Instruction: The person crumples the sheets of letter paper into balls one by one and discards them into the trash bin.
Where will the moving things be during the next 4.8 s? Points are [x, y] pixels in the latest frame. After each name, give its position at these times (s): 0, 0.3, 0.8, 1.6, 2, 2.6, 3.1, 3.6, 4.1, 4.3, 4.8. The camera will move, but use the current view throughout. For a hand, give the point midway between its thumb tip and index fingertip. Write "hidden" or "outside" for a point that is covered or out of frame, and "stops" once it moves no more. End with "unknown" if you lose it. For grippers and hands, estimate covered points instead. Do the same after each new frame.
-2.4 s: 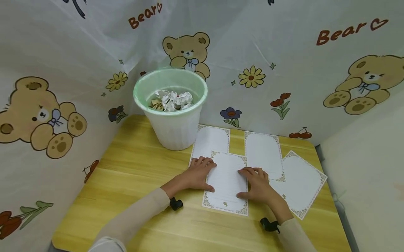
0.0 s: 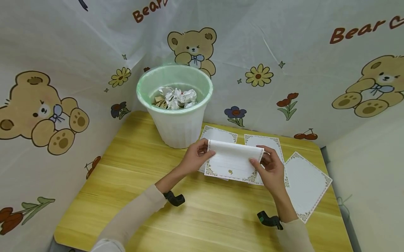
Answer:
white letter paper with gold border: [234, 160] [233, 159] [231, 163] [231, 164] [230, 166] [229, 168] [229, 169] [231, 166] [228, 167] [228, 169] [226, 165]
left hand: [216, 151] [216, 144] [214, 145] [214, 147] [214, 150] [215, 153] [234, 164] [234, 156] [231, 161] [228, 161] [224, 159]
right hand: [258, 154] [261, 152] [261, 158] [260, 156] [256, 160] [252, 159] [236, 160] [242, 160] [235, 166] [234, 165] [232, 164]

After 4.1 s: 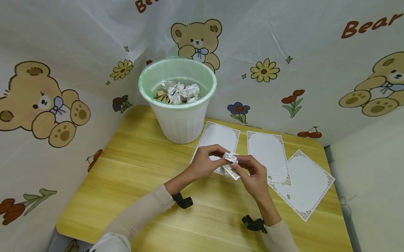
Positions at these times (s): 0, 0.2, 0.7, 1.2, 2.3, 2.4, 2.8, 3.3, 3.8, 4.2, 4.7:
left hand: [234, 159] [231, 158] [226, 156] [230, 156] [226, 152] [225, 153] [230, 158] [232, 161] [227, 155] [229, 157] [230, 158]

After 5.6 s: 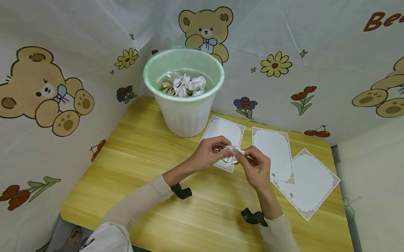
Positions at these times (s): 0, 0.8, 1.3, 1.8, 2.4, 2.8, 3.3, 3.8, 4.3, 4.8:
white letter paper with gold border: [231, 153] [230, 155] [228, 155] [231, 156] [236, 159] [232, 156] [232, 159] [237, 162] [235, 162] [232, 160]
left hand: [235, 151] [231, 155] [232, 154] [237, 153] [238, 157] [235, 155] [232, 158] stops
right hand: [241, 156] [240, 157] [237, 161] [241, 164] [244, 164] [242, 161] [239, 160] [245, 159] [241, 161] [239, 162]

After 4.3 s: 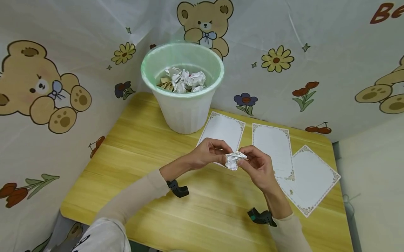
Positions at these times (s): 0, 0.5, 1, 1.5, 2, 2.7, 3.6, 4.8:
white letter paper with gold border: [234, 160] [232, 157] [231, 153] [227, 151] [221, 147] [216, 147] [206, 102] [179, 73]
left hand: [233, 158] [234, 158] [232, 153] [229, 151] [221, 146] [216, 148] [204, 102] [186, 71]
right hand: [240, 159] [239, 160] [238, 154] [235, 152] [236, 115] [226, 65] stops

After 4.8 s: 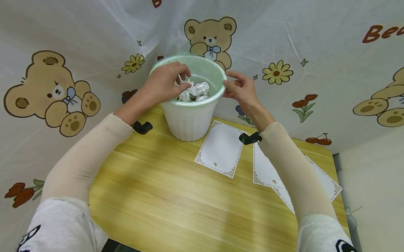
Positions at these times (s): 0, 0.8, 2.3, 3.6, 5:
white letter paper with gold border: [221, 148] [221, 148] [221, 158] [235, 155] [235, 164]
left hand: [191, 81] [204, 122] [214, 158] [218, 147] [221, 152]
right hand: [227, 77] [232, 139] [234, 162] [252, 157] [258, 162]

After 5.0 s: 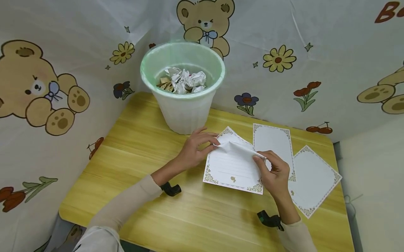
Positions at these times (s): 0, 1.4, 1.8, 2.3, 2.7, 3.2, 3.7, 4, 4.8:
white letter paper with gold border: [235, 160] [229, 161] [226, 163] [232, 160] [227, 163] [225, 165] [228, 163] [228, 161] [230, 154]
left hand: [220, 147] [228, 149] [230, 151] [235, 158] [230, 156] [227, 156] [228, 153] [230, 154] [227, 146]
right hand: [258, 156] [235, 152] [232, 157] [238, 160] [235, 159] [233, 160] [237, 160] [238, 156] [241, 150]

